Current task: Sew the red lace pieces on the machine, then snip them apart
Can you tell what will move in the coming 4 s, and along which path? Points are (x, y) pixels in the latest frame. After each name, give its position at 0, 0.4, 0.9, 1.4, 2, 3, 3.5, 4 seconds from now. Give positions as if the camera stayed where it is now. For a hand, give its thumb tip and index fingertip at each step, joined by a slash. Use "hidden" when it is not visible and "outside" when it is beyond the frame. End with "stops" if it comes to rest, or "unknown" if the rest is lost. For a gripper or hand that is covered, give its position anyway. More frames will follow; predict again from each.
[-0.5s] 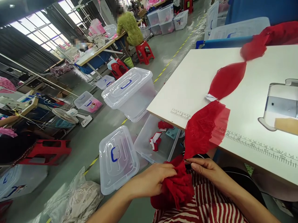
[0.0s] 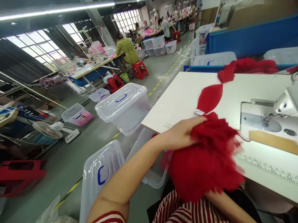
bundle of red lace pieces: (207, 158) (197, 151) (174, 193) (175, 193) (172, 200) (246, 183) (213, 170) hidden
chain of sewn red lace pieces: (210, 98) (208, 99) (216, 113) (216, 114) (219, 107) stops
black thread snips: (186, 175) (188, 172) (192, 169) (187, 170) (186, 176) outside outside outside
small white label: (199, 112) (195, 116) (179, 162) (181, 167) hidden (274, 144) hidden hidden
left hand: (207, 138)/(211, 134) (201, 137)/(194, 130) (162, 189)/(178, 169) (159, 197)/(177, 176) (157, 200)/(173, 180) (249, 171)/(261, 164) (218, 169)/(224, 166) unknown

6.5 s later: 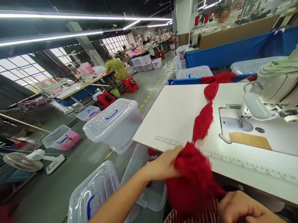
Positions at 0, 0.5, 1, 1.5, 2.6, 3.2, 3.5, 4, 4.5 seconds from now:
bundle of red lace pieces: (192, 178) outside (182, 173) (204, 138) outside (197, 135) (188, 163) outside outside
chain of sewn red lace pieces: (205, 118) (195, 120) (205, 104) (207, 93) (188, 119) (196, 96) (194, 102) (186, 126) (179, 136)
black thread snips: hidden (179, 191) hidden hidden hidden hidden (211, 150) (163, 218) outside
left hand: (190, 167)/(187, 158) outside/(157, 215) (188, 152)/(193, 139) (206, 126)/(203, 124) outside (202, 118)/(201, 112) (192, 141)/(188, 131) outside outside
right hand: (238, 205)/outside (181, 192)/(173, 196) unknown

